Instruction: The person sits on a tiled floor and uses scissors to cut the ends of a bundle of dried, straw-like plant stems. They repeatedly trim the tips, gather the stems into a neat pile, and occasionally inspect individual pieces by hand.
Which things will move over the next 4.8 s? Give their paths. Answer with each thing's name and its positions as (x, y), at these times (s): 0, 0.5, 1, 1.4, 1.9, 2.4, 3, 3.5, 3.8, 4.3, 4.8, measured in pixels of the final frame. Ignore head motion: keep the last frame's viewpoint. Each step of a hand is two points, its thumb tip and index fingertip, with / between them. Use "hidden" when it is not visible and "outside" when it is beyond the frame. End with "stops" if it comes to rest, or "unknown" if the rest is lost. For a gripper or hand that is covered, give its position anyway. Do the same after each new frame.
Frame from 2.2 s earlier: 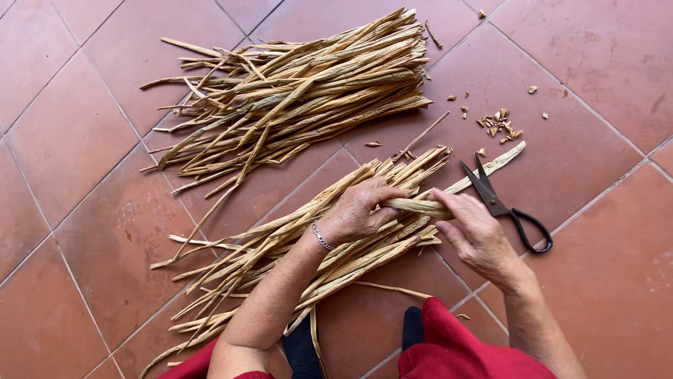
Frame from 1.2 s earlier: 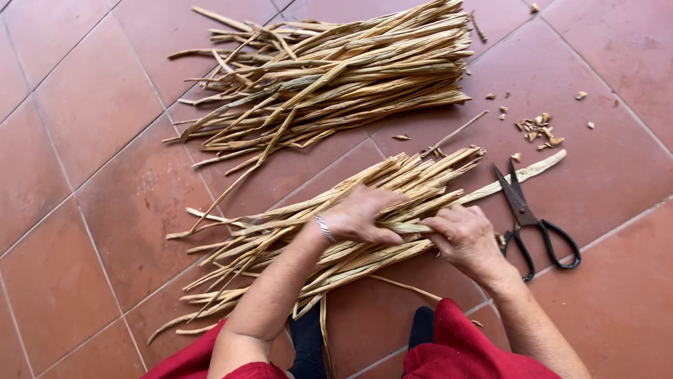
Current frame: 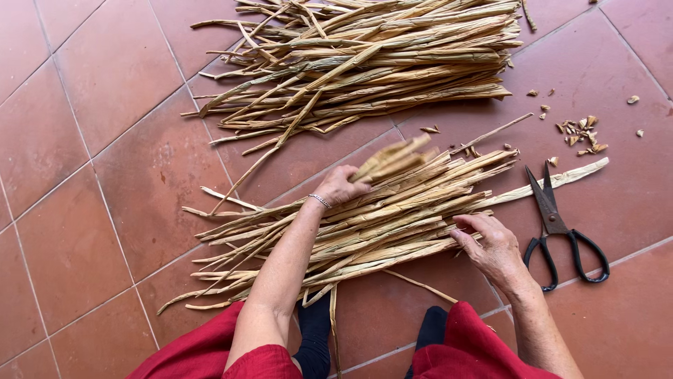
small bunch of dried stems: (352, 183) (361, 185) (391, 185) (390, 181) (374, 136) (376, 114) stops
long tan dried stem: hidden hidden hidden (398, 199) (416, 192) (423, 186) (418, 179) (411, 163) (433, 180) (446, 194) (451, 183)
left hand: (371, 190)/(366, 182) (376, 198)/(371, 182) (408, 192)/(411, 188) (411, 192)/(416, 183) (391, 145)/(387, 141) (434, 148)/(432, 128) (432, 186)/(445, 172) (439, 181)/(439, 176) (456, 192)/(452, 185) (462, 198)/(456, 198) (465, 194)/(469, 179)
right hand: (455, 233)/(457, 218) (459, 231)/(461, 217) (437, 206)/(432, 194) (449, 194)/(443, 191) (482, 185)/(477, 180) (499, 184)/(493, 186) (503, 206)/(511, 180) (510, 210)/(510, 202) (499, 215)/(499, 203) (516, 215)/(514, 204) (506, 215)/(503, 206)

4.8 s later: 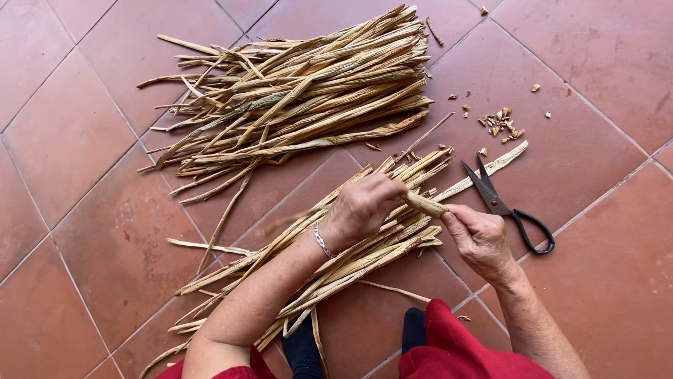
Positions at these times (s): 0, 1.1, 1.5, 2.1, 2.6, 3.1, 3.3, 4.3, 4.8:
long tan dried stem: (389, 193) (416, 218) (374, 178) (383, 201) (382, 197) (388, 194) (389, 200) (410, 225) (405, 215)
left hand: (401, 201)/(402, 187) (429, 226)/(431, 206) (376, 181)/(384, 175) (407, 210)/(414, 181) (391, 195)/(396, 196) (400, 200)/(400, 182) (390, 208)/(402, 192) (426, 236)/(427, 211) (421, 211)/(419, 209)
right hand: (445, 213)/(440, 205) (433, 211)/(433, 202) (451, 215)/(454, 181) (450, 219)/(445, 198) (438, 214)/(440, 208) (425, 224)/(426, 217) (437, 224)/(427, 225) (433, 219)/(433, 215) (429, 219)/(430, 216)

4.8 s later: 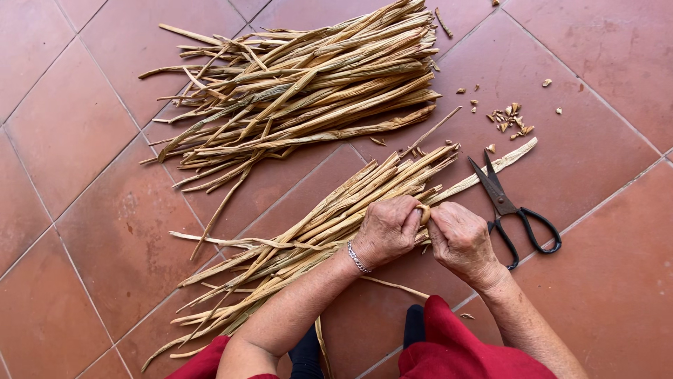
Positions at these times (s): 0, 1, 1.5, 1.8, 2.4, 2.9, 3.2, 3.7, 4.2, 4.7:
long tan dried stem: (405, 213) (314, 217) (295, 162) (293, 103) hidden hidden hidden hidden hidden hidden
left hand: (421, 210)/(419, 207) (317, 225)/(310, 223) (270, 166)/(272, 164) (283, 124)/(286, 116) (304, 131)/(307, 129) (295, 134)/(295, 132) (313, 154)/(309, 148) (327, 198)/(329, 204) (343, 197)/(339, 190) (346, 184)/(347, 191)
right hand: (429, 217)/(431, 214) (462, 134)/(462, 148) (452, 113)/(454, 121) (417, 55)/(420, 59) (382, 96)/(376, 81) (395, 104)/(394, 91) (395, 142)/(398, 138) (377, 170)/(366, 150) (399, 197)/(388, 185) (385, 167)/(372, 155)

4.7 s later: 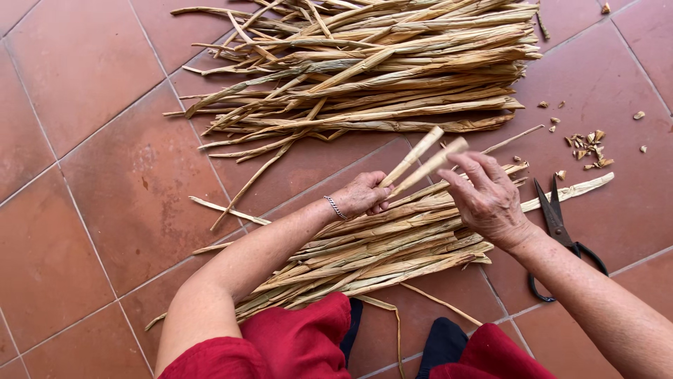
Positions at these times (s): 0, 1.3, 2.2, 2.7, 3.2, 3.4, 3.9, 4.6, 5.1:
pair of dried stems: (381, 189) (372, 197) (363, 190) (343, 187) (352, 184) (357, 183) (356, 175) (380, 78) hidden
thick cream dried stem: hidden hidden (403, 195) (382, 192) (399, 192) (402, 192) (403, 202) (414, 212) (411, 168)
left hand: (392, 186)/(390, 193) (382, 201)/(376, 196) (388, 192)/(386, 195) (361, 193)/(361, 197) (375, 198)/(374, 186) (383, 200)/(379, 187) (370, 174)/(369, 176) (438, 104)/(450, 42) (395, 180)/(396, 151)
right hand: (454, 186)/(444, 171) (455, 225)/(448, 207) (448, 198)/(446, 216) (487, 182)/(483, 155) (443, 197)/(439, 184) (440, 202)/(437, 193) (436, 210)/(437, 215) (441, 213)/(443, 214) (462, 184)/(458, 193)

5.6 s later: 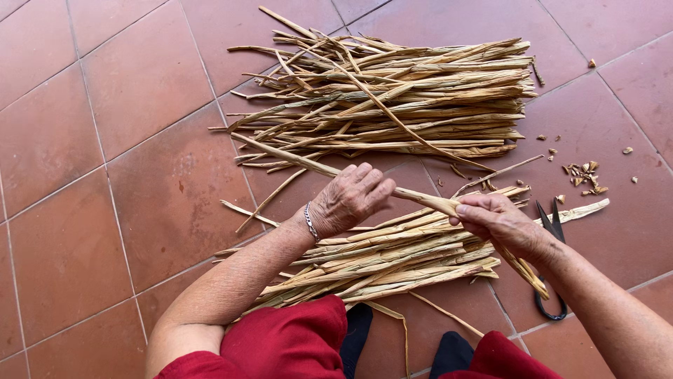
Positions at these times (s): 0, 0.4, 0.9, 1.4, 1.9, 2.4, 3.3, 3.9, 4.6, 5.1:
thick cream dried stem: (405, 194) (409, 206) (404, 198) (407, 209) (409, 204) (416, 219) (414, 217) (403, 206) (404, 215) (404, 204)
left hand: (388, 199)/(389, 187) (390, 204)/(390, 213) (389, 204)/(395, 189) (395, 207)/(393, 206) (408, 218)/(399, 198) (409, 227)/(405, 221) (416, 222)/(415, 211) (388, 209)/(394, 198) (394, 213)/(391, 215) (396, 209)/(393, 197)
right hand: (457, 208)/(451, 225) (449, 207)/(451, 205) (443, 214)/(437, 224) (433, 218)/(430, 215) (433, 213)/(436, 211) (436, 214)/(434, 210) (427, 221)/(425, 218) (440, 227)/(434, 194) (447, 209)/(445, 209) (432, 217)/(432, 209)

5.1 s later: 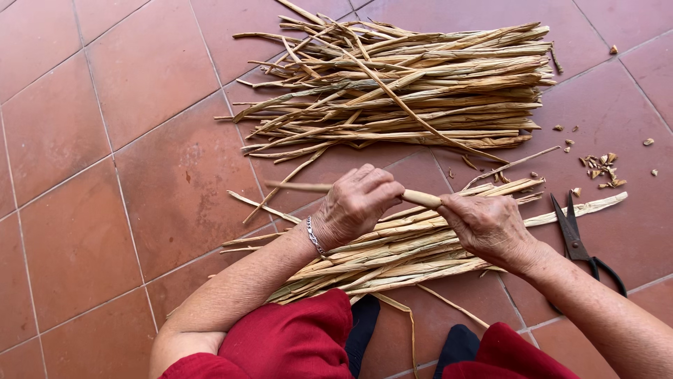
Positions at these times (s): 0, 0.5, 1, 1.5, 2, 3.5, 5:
thick cream dried stem: (410, 196) (427, 216) (424, 213) (401, 177) (378, 152) (390, 103) hidden
left hand: (402, 202)/(399, 189) (418, 227)/(420, 206) (425, 224)/(429, 203) (380, 182)/(391, 170) (334, 152)/(332, 151) (359, 107)/(368, 92) (441, 206)/(439, 211)
right hand: (439, 209)/(439, 200) (442, 209)/(441, 208) (436, 209)/(439, 211) (464, 200)/(463, 162) (512, 171)/(511, 167) (473, 110)/(474, 98) (556, 206)/(540, 206)

